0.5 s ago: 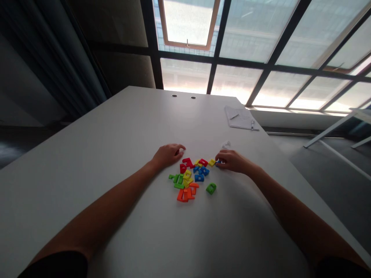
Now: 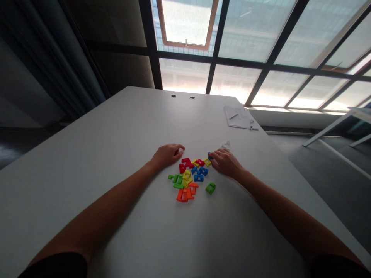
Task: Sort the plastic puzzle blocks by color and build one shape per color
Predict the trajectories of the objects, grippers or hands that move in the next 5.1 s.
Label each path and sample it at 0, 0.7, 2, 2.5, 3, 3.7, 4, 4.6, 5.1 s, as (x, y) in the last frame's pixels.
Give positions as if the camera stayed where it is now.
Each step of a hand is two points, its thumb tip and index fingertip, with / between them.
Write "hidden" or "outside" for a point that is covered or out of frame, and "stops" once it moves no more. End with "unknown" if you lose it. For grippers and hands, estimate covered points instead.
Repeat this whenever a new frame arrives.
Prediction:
small blue block: (210, 158) (210, 149) (218, 127) stops
yellow square block: (208, 162) (208, 162) (206, 161) (206, 152) (204, 153) (202, 129) (199, 125) stops
right hand: (211, 161)/(209, 159) (214, 156)/(209, 152) (215, 165)/(209, 165) (211, 163)/(205, 155) (210, 165)/(203, 156) (202, 138)/(201, 131) (199, 133)/(200, 124) (199, 153)/(195, 152) (195, 157)/(193, 158)

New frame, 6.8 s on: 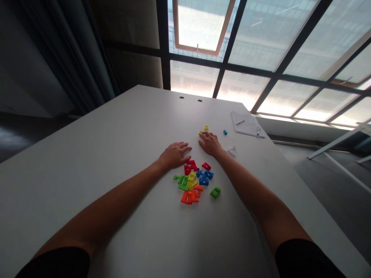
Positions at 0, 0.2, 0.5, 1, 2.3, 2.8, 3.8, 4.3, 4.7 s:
red slotted block: (206, 166) (206, 166) (206, 166) (206, 166) (204, 162) (202, 157) (190, 123) (194, 124) (194, 124)
left hand: (190, 156)/(192, 149) (190, 157)/(192, 149) (190, 157)/(192, 149) (190, 157)/(192, 149) (190, 156)/(192, 149) (191, 156)/(199, 152) (195, 133)/(192, 124) (192, 137)/(192, 129) (195, 163)/(197, 162)
right hand: (199, 141)/(199, 135) (200, 138)/(198, 134) (205, 136)/(203, 133) (205, 131)/(208, 124) (207, 165)/(203, 165) (208, 159)/(204, 149) (211, 161)/(203, 157) stops

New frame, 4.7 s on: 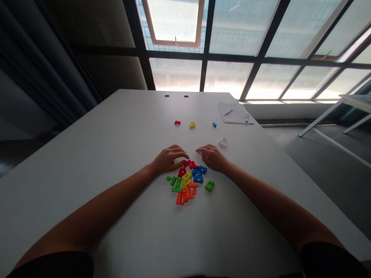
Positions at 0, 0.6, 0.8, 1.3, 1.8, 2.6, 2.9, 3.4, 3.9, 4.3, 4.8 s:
red notched block: (187, 163) (176, 138) (170, 130) (170, 125) (175, 124) stops
narrow red block: (192, 165) (192, 165) (192, 165) (192, 165) (192, 165) (192, 165) (194, 165) (178, 141) (171, 135) (166, 130) (166, 124)
left hand: (186, 161)/(189, 160) (177, 138)/(174, 138) (174, 131)/(170, 132) (171, 124)/(169, 125) (174, 123)/(174, 122) (175, 128)/(177, 120) (193, 160)/(198, 162) (177, 140)/(179, 141) (173, 135)/(173, 135) (168, 132)/(168, 130) (166, 124)/(168, 124)

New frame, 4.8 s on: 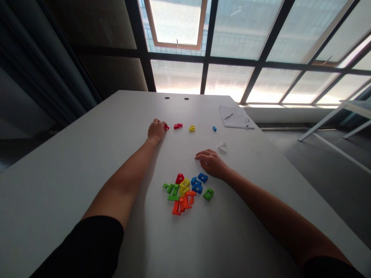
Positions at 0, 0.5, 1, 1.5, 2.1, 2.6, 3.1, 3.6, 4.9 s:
narrow red block: (165, 127) (170, 126) (173, 125) stops
red block with hole: (180, 178) (180, 178) (180, 178) (180, 178) (178, 152) (173, 133) (172, 130) (170, 131) (172, 127)
left hand: (165, 127)/(167, 127) (168, 127)/(171, 125) (170, 130)/(173, 123) (182, 163)/(186, 160) (178, 151)/(178, 151) (169, 129)/(170, 128) (171, 130)/(171, 130) (170, 131)/(172, 128) (170, 134)/(172, 130)

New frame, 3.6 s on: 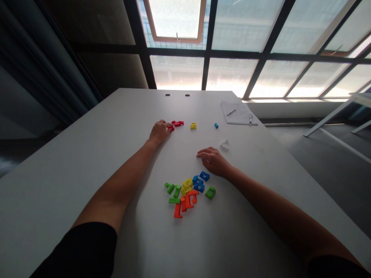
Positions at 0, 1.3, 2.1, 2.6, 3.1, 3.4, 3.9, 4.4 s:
green T-shaped block: (169, 188) (169, 188) (169, 188) (170, 187) (180, 147) (173, 143) stops
left hand: (171, 129)/(172, 126) (171, 132)/(173, 128) (175, 168)/(180, 165) (171, 189)/(172, 184) (180, 149)/(176, 148) (173, 146)/(171, 142) (173, 149)/(168, 147) (181, 188)/(179, 181)

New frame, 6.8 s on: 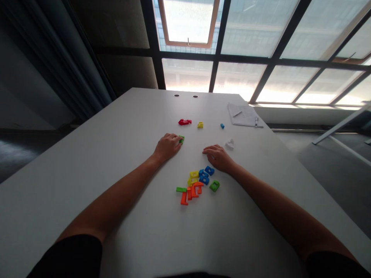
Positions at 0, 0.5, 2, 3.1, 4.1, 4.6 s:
green bar block: (181, 189) (181, 191) (177, 139) stops
left hand: (181, 144)/(183, 140) (177, 186)/(184, 178) (175, 142)/(176, 140) (175, 144)/(184, 139) (175, 144)/(181, 138) (173, 143)/(175, 130)
right hand: (208, 156)/(202, 154) (208, 156)/(201, 155) (208, 156)/(202, 155) (208, 156)/(202, 155) (210, 165)/(206, 167) (220, 192)/(215, 192)

